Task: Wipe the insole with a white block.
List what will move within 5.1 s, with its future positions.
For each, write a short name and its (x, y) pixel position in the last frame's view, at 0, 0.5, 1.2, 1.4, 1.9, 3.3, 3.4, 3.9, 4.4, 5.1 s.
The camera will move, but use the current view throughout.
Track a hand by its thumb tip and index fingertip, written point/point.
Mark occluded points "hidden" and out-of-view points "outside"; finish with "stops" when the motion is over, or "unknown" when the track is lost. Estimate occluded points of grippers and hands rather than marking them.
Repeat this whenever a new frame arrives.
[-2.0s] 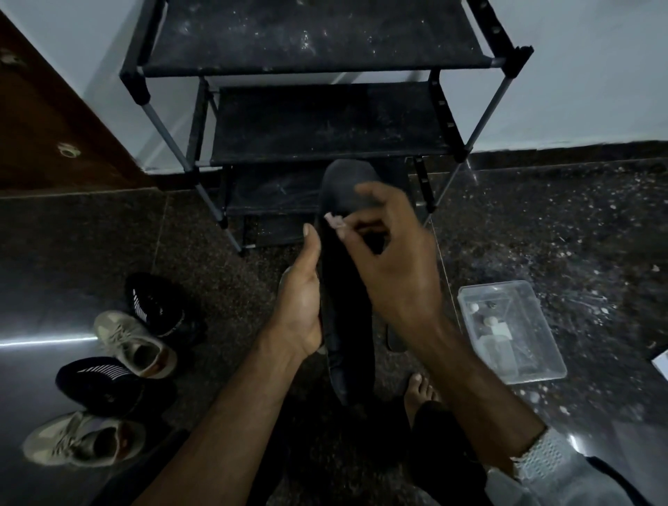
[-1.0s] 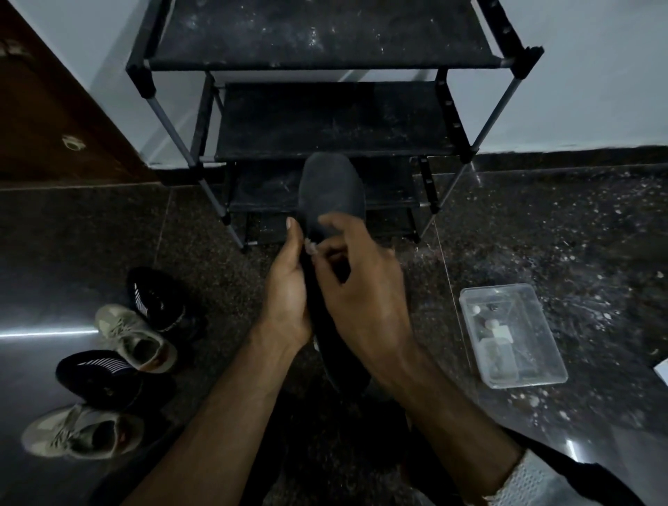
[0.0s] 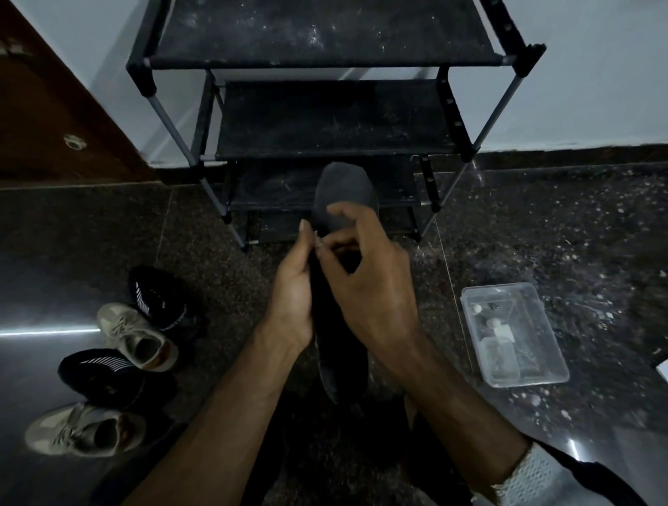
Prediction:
black insole: (336, 284) (338, 289) (343, 281) (335, 275) (345, 265) (334, 268) (336, 266) (324, 255) (329, 240) (318, 239)
small white block: (317, 239) (321, 237) (361, 224) (355, 224) (364, 217) (307, 253) (313, 248) (341, 242) (346, 231) (300, 264)
left hand: (309, 227)/(357, 240) (315, 229)/(366, 245) (306, 226)/(358, 230) (296, 220)/(346, 223) (316, 227)/(360, 226) (301, 220)/(353, 237) (302, 223)/(357, 236) (287, 215)/(336, 215) (301, 218)/(347, 219) (289, 214)/(342, 223)
right hand: (319, 243)/(329, 204) (324, 241)/(334, 205) (360, 225)/(377, 199) (358, 226)/(376, 206) (365, 218)/(382, 203) (309, 255)/(311, 233) (319, 249)/(322, 226) (342, 247)/(355, 230) (351, 234)/(361, 219) (304, 266)/(307, 247)

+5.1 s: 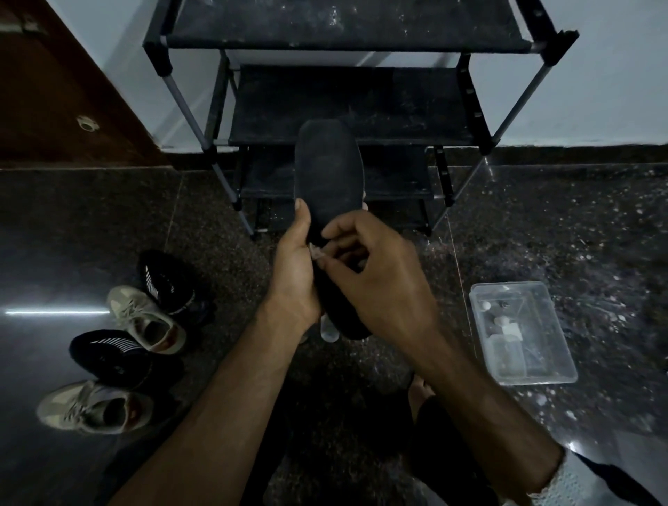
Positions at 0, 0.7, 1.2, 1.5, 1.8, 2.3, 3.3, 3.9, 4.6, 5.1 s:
black insole: (334, 227) (355, 237) (358, 232) (339, 225) (337, 221) (345, 208) (325, 194) (347, 204) (371, 215) (384, 221)
small white block: (315, 251) (357, 220) (370, 216) (359, 225) (357, 222) (360, 215) (343, 238) (332, 233) (386, 201) (409, 191)
left hand: (305, 201)/(359, 212) (320, 209)/(372, 219) (323, 209)/(372, 216) (305, 200)/(356, 203) (306, 195)/(356, 198) (320, 204)/(370, 209) (291, 196)/(355, 195) (314, 206)/(371, 215) (341, 216)/(389, 219) (355, 224)/(405, 233)
right hand: (319, 253)/(324, 234) (366, 220)/(368, 207) (373, 218)/(379, 207) (361, 231)/(370, 220) (359, 230)/(369, 221) (365, 219)/(374, 210) (346, 241)/(354, 230) (339, 237)/(346, 228) (387, 203)/(403, 197) (409, 191)/(426, 186)

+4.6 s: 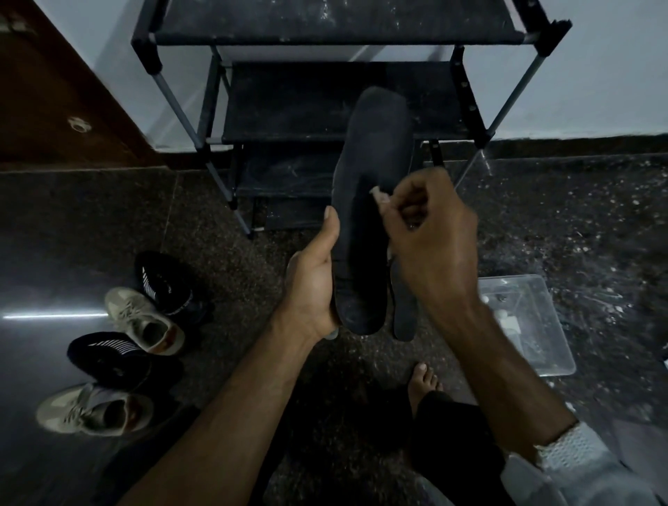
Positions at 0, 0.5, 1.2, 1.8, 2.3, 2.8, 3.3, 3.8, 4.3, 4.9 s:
black insole: (365, 211) (378, 216) (354, 205) (336, 189) (298, 160) (291, 160) (301, 161) (309, 170) (321, 173) (332, 177)
small white block: (380, 196) (402, 186) (393, 190) (356, 211) (342, 223) (323, 240) (306, 246) (298, 248) (314, 232) (345, 220)
left hand: (335, 212)/(383, 214) (349, 220)/(400, 228) (323, 204)/(372, 206) (306, 192)/(363, 192) (279, 184)/(327, 165) (272, 183)/(325, 165) (276, 188)/(329, 172) (281, 193)/(340, 182) (290, 196)/(356, 192) (297, 197)/(356, 195)
right hand: (381, 198)/(397, 191) (402, 185)/(419, 180) (393, 194)/(412, 186) (362, 215)/(370, 216) (353, 230)/(353, 229) (329, 243)/(331, 243) (313, 249)/(319, 247) (304, 255)/(305, 249) (325, 240)/(327, 236) (350, 223)/(358, 221)

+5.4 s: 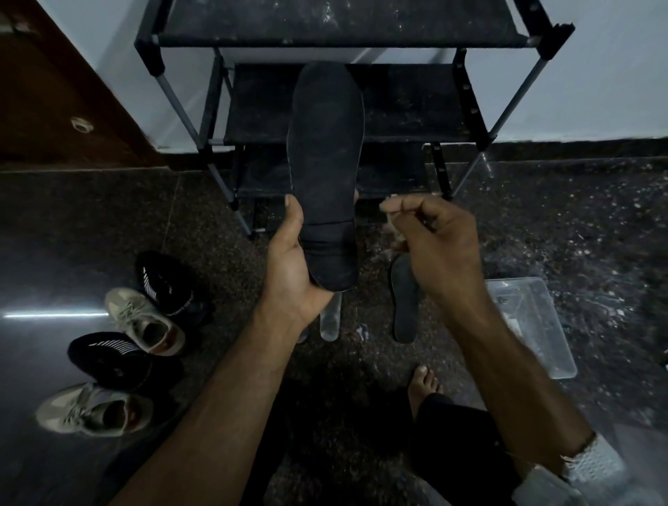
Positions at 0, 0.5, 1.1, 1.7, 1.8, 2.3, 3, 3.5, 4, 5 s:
black insole: (327, 177) (347, 186) (357, 214) (372, 282) (373, 285) (374, 303) (369, 302) (368, 304) (374, 303) (374, 303)
gray patterned insole: (331, 315) (331, 315) (331, 315) (331, 315) (331, 315) (331, 315) (331, 315) (331, 315) (331, 315) (349, 272)
left hand: (293, 200)/(336, 189) (317, 204)/(363, 202) (343, 238)/(348, 237) (357, 274)/(357, 278) (360, 278)/(361, 282) (364, 292)/(363, 294) (362, 300)/(361, 301) (356, 302)/(355, 303) (325, 300)/(319, 304) (333, 314)/(329, 313)
right hand: (395, 214)/(384, 206) (376, 214)/(370, 218) (394, 239)/(390, 241) (386, 289)/(384, 293) (386, 292)/(384, 296) (387, 302)/(385, 305) (389, 313)/(385, 315) (387, 311)/(384, 313) (377, 307)/(372, 309) (369, 306)/(363, 307)

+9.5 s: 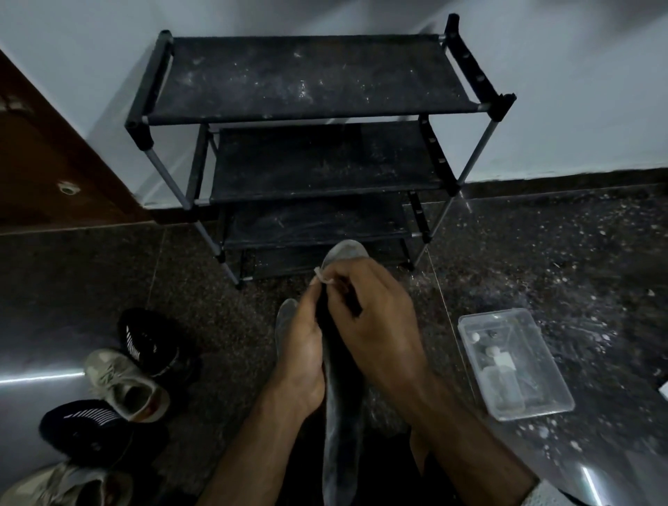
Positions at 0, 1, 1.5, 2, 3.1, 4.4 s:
small white block: (324, 275) (330, 269) (326, 271) (337, 269) (322, 283) (333, 276)
gray patterned insole: (343, 376) (345, 374) (342, 368) (339, 363) (332, 354) (333, 351)
left hand: (321, 281)/(363, 277) (326, 282)/(370, 284) (312, 272)/(346, 276) (304, 268)/(341, 270) (288, 269)/(338, 264) (291, 270)/(340, 267)
right hand: (331, 283)/(323, 270) (337, 275)/(335, 256) (334, 278)/(331, 262) (337, 274)/(339, 254) (327, 287)/(330, 261) (335, 282)/(341, 254)

